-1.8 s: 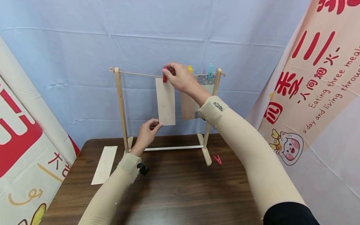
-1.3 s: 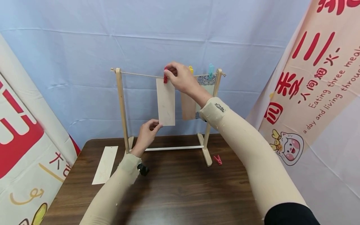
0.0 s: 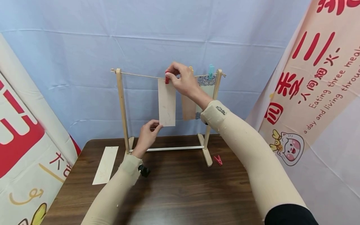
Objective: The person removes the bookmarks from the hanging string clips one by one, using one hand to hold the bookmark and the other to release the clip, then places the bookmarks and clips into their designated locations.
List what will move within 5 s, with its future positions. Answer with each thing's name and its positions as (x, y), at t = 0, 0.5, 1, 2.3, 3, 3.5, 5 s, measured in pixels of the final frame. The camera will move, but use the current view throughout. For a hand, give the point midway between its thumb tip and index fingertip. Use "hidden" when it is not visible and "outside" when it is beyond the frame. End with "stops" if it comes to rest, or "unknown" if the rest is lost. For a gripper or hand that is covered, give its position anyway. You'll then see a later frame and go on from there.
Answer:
pale cream wooden bookmark: (167, 103) (167, 103) (167, 103) (165, 105) (162, 108) (162, 112) (154, 120)
red clothespin: (167, 77) (167, 76) (167, 73) (166, 73) (168, 78) (168, 83) (174, 100)
left hand: (167, 125) (167, 125) (166, 125) (165, 127) (163, 130) (162, 133) (157, 142)
right hand: (170, 74) (170, 73) (171, 71) (169, 72) (170, 80) (172, 83) (178, 99)

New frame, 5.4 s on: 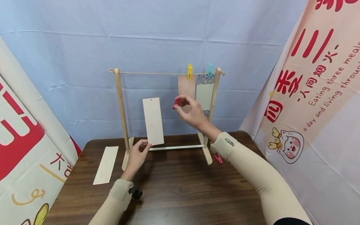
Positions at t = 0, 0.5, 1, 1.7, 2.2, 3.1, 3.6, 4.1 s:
pale cream wooden bookmark: (153, 121) (152, 125) (150, 128) (150, 133) (149, 136) (147, 145) (140, 148) (133, 150)
red clothespin: (176, 104) (178, 109) (181, 114) (187, 122) (191, 126) (200, 136) (207, 141) (214, 144)
left hand: (156, 143) (154, 146) (152, 149) (151, 153) (150, 157) (145, 165) (138, 169) (130, 171)
right hand: (179, 104) (181, 109) (184, 114) (190, 122) (194, 126) (202, 137) (210, 140) (217, 143)

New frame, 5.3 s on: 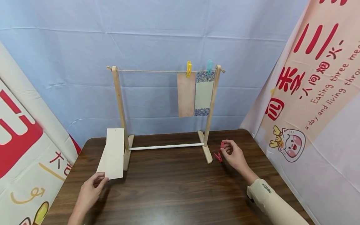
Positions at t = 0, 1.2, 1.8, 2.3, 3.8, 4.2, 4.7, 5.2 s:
pale cream wooden bookmark: (115, 154) (106, 157) (106, 162) (105, 164) stops
red clothespin: (223, 146) (224, 149) (225, 151) (224, 152) stops
left hand: (112, 176) (102, 176) (98, 177) (97, 179) (95, 181) (95, 181) (95, 181) (98, 177)
right hand: (226, 145) (228, 149) (229, 151) (227, 152) (227, 153) (227, 152) (227, 151) (226, 150)

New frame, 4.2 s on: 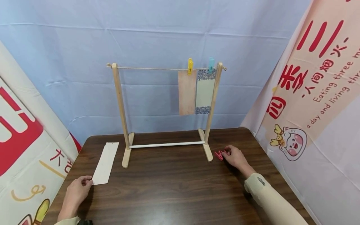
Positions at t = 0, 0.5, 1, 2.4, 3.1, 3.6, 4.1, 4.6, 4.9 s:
left hand: (95, 179) (96, 179) (99, 175) (119, 166) (127, 162) (133, 158) (139, 155) (148, 151) (153, 149)
right hand: (228, 151) (228, 149) (226, 148) (218, 145) (215, 143) (212, 142) (210, 138) (206, 134) (205, 132)

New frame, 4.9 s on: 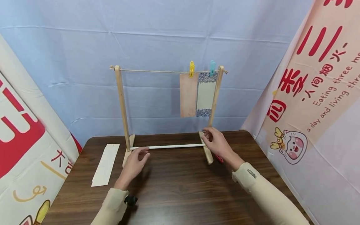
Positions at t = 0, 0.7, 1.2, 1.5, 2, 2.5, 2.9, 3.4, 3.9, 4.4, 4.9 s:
left hand: (154, 150) (163, 143) (168, 137) (171, 132) (175, 127) (179, 122) (183, 120) (185, 119) (188, 120) stops
right hand: (206, 134) (201, 126) (198, 119) (197, 113) (197, 103) (198, 87) (199, 77) (198, 71) (198, 66) (196, 65) (196, 66)

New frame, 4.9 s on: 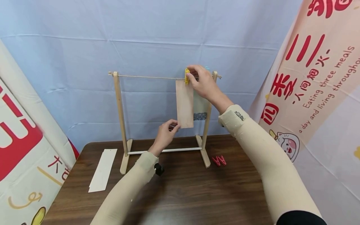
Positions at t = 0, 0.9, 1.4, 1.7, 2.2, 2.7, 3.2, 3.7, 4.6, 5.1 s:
pinkish tan wooden bookmark: (185, 104) (184, 105) (184, 105) (184, 106) (183, 106) (182, 107) (181, 108) (180, 110) (178, 114) (176, 118)
yellow clothespin: (187, 76) (186, 78) (187, 78) (187, 78) (186, 77) (187, 76) (186, 75) (187, 74) (189, 83) (192, 91)
left hand: (185, 125) (184, 127) (183, 127) (183, 127) (182, 128) (181, 128) (181, 129) (180, 130) (178, 135) (177, 138)
right hand: (191, 72) (191, 74) (191, 75) (191, 76) (190, 75) (191, 74) (191, 73) (191, 74) (194, 84) (196, 92)

